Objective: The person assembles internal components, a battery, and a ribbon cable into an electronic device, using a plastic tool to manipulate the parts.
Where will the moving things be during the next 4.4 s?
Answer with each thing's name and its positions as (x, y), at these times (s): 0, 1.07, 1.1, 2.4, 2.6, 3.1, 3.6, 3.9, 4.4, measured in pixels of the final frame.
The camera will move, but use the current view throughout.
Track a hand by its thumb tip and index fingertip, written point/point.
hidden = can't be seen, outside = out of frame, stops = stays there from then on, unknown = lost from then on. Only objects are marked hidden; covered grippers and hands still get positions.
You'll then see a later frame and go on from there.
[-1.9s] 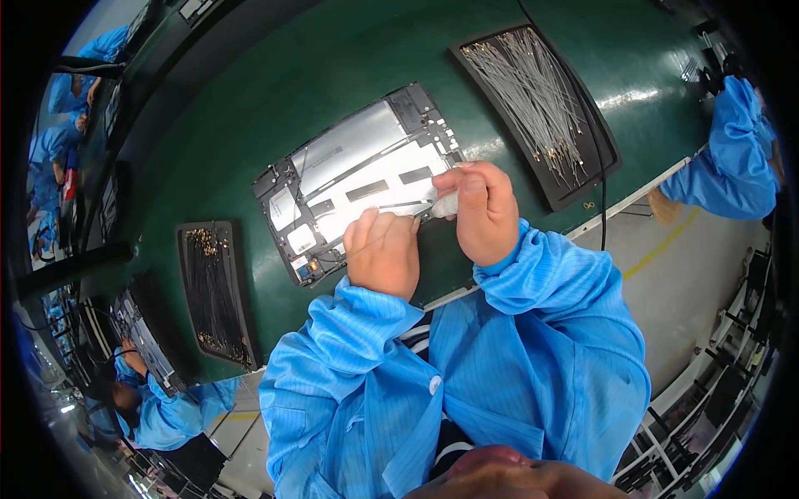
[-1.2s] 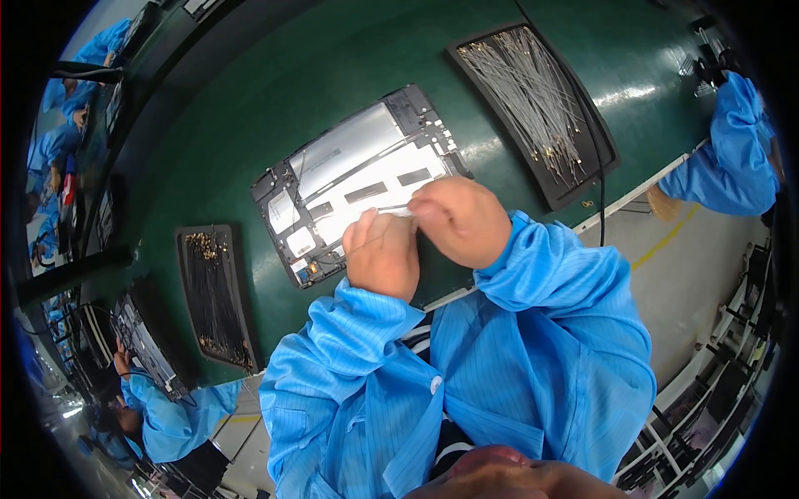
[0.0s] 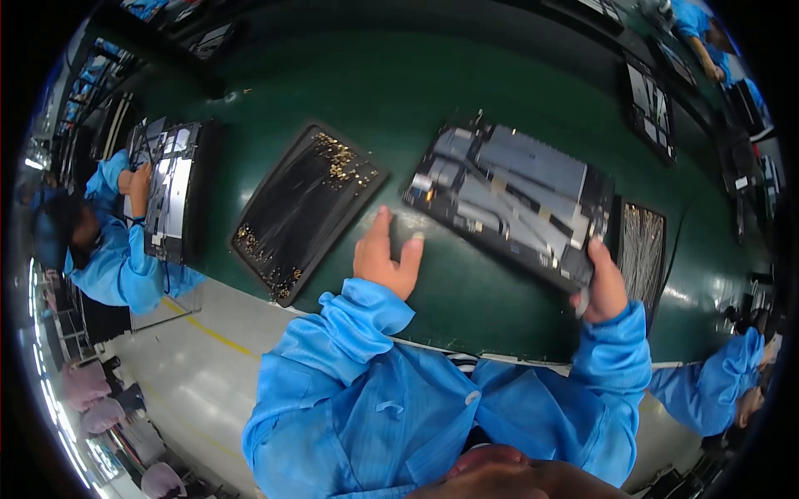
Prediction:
open tablet chassis: (509, 200) (331, 11) stops
open tablet chassis: (649, 110) (649, 110) (649, 110) (649, 110) (649, 110) (649, 110) (649, 110) (649, 110) (604, 41)
white plastic tool: (582, 302) (551, 259) (550, 258) (556, 250) (554, 250) (555, 251) (549, 196) (582, 149) (552, 132)
left hand: (413, 240)/(385, 211) (455, 254)/(459, 246) (477, 274)/(486, 266) outside outside outside (419, 229)/(408, 222) (427, 222)/(408, 209) (424, 226)/(405, 212)
right hand: (593, 237)/(567, 240) (569, 221)/(563, 211) (571, 221)/(565, 211) (575, 216)/(570, 204) (573, 217)/(568, 205) (571, 218)/(567, 205) (568, 155)/(557, 154) (608, 123)/(591, 129) (578, 98)/(561, 104)

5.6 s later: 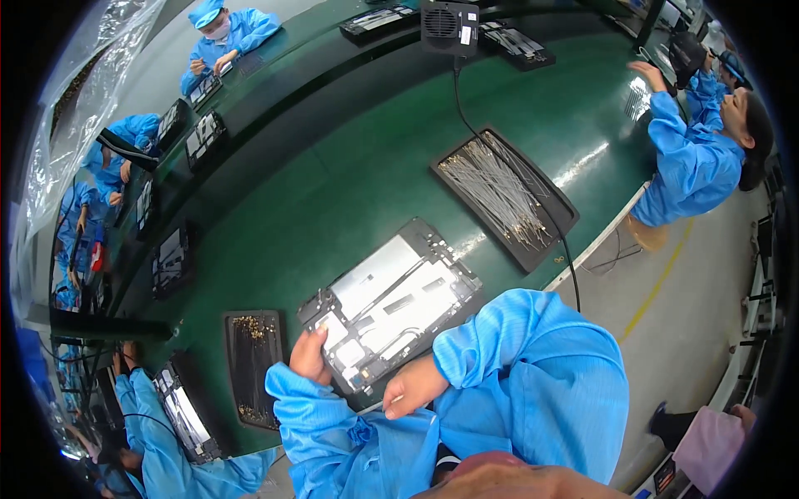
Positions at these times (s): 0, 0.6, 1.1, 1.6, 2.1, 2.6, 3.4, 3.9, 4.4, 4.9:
open tablet chassis: (390, 303) (386, 288) stops
white plastic tool: hidden hidden (407, 373) (413, 367) (421, 360) (390, 329) hidden hidden (386, 326) hidden
thin black cable: hidden hidden (278, 344) (351, 358) (378, 342) (384, 337) (361, 354) (350, 362) (376, 351) (366, 354)
left hand: (322, 328)/(330, 314) (253, 351)/(248, 354) (277, 357)/(272, 352) (342, 369)/(337, 361) (373, 355)/(367, 349) (379, 346)/(375, 339) (373, 354)/(371, 338) (322, 363)/(330, 360) (386, 369)/(388, 363) (372, 363)/(377, 355)
right hand: (390, 416)/(392, 413) (375, 383)/(379, 386) (363, 358)/(371, 367) (358, 354)/(360, 350) (385, 338)/(384, 342) (391, 313)/(388, 296) (357, 357)/(362, 345) (369, 312)/(366, 299) (383, 305)/(376, 289) (354, 330)/(351, 320)

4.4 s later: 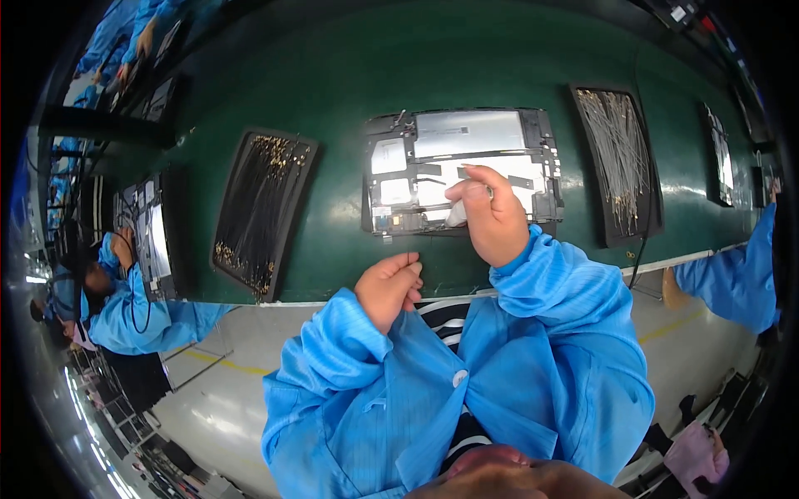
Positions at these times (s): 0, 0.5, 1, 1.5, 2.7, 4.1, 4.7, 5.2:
open tablet chassis: (462, 172) (462, 172) (462, 172) (462, 172) (462, 172) (455, 170) (448, 166) (438, 155)
white plastic tool: (456, 216) hidden hidden hidden hidden (537, 216) hidden hidden
thin black cable: (418, 240) (400, 237) (420, 215) (415, 214) (427, 210) hidden hidden hidden
thin gray cable: hidden hidden hidden hidden (650, 207) (510, 219) hidden hidden
left hand: (417, 265)/(417, 259) (405, 250)/(410, 243) (368, 235)/(402, 240) (373, 236)/(404, 241) (421, 281)/(426, 246) (491, 228)/(492, 219) (478, 232)/(484, 217) (467, 208)/(464, 200)
right hand: (468, 190)/(464, 168) (406, 203)/(404, 190) (627, 187)/(630, 182) (605, 207)/(603, 190) (653, 230)/(646, 224) (561, 200)/(569, 178) (522, 209)/(526, 183) (528, 186)/(536, 157)

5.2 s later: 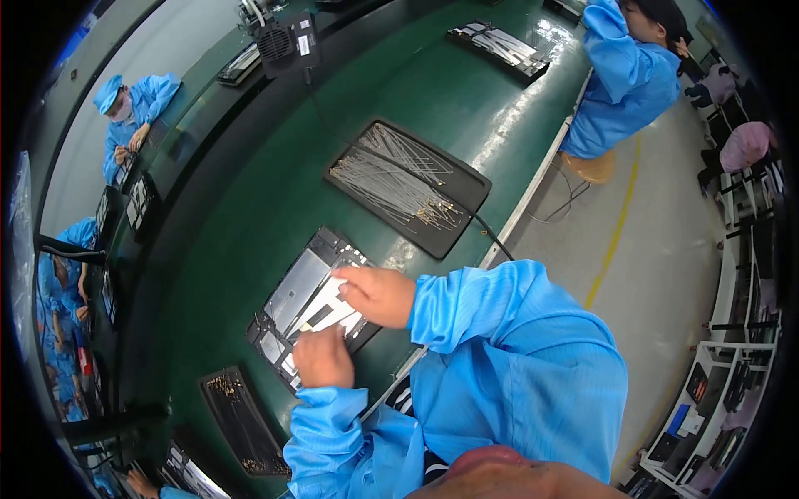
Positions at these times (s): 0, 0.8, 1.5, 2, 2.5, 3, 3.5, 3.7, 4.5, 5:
open tablet chassis: (312, 306) (325, 310) (241, 243) (199, 251) stops
white plastic tool: hidden hidden (316, 254) (374, 300) (374, 279) (357, 276) stops
left hand: (339, 335)/(334, 331) (280, 372)/(274, 368) (264, 372)/(270, 369) (264, 358)/(277, 361) (273, 390)/(285, 382) (281, 416)/(292, 402) (278, 411)/(294, 392) stops
right hand: (347, 295)/(335, 272) (380, 286)/(390, 287) (274, 226)/(293, 233) (339, 278)/(346, 257) (341, 255)/(342, 248) (323, 257)/(324, 252) (319, 256)/(317, 256) stops

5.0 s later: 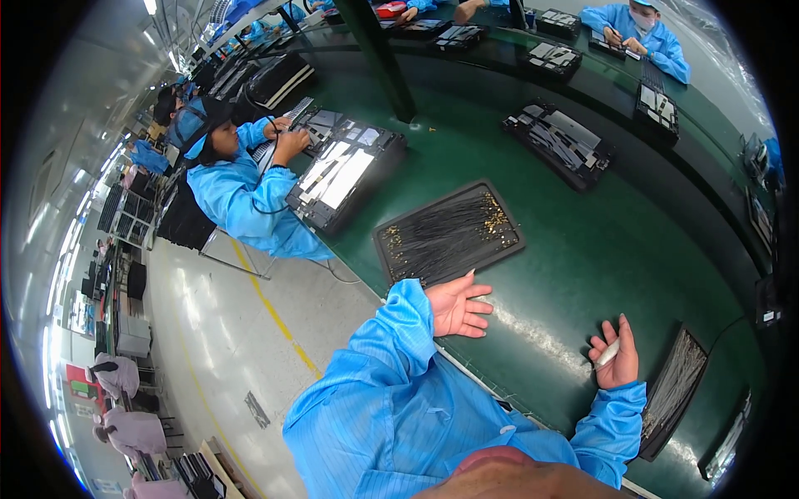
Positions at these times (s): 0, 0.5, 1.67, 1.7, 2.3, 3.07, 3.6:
white plastic tool: (608, 353) (608, 355) (611, 361) (611, 362) (614, 361) (612, 360) (653, 400)
right hand: (626, 323)/(619, 314) (627, 325)/(620, 315) (630, 330)/(624, 320) (631, 330)/(624, 320) (633, 332)/(626, 321) (632, 331)/(626, 319) (678, 389)/(676, 364)

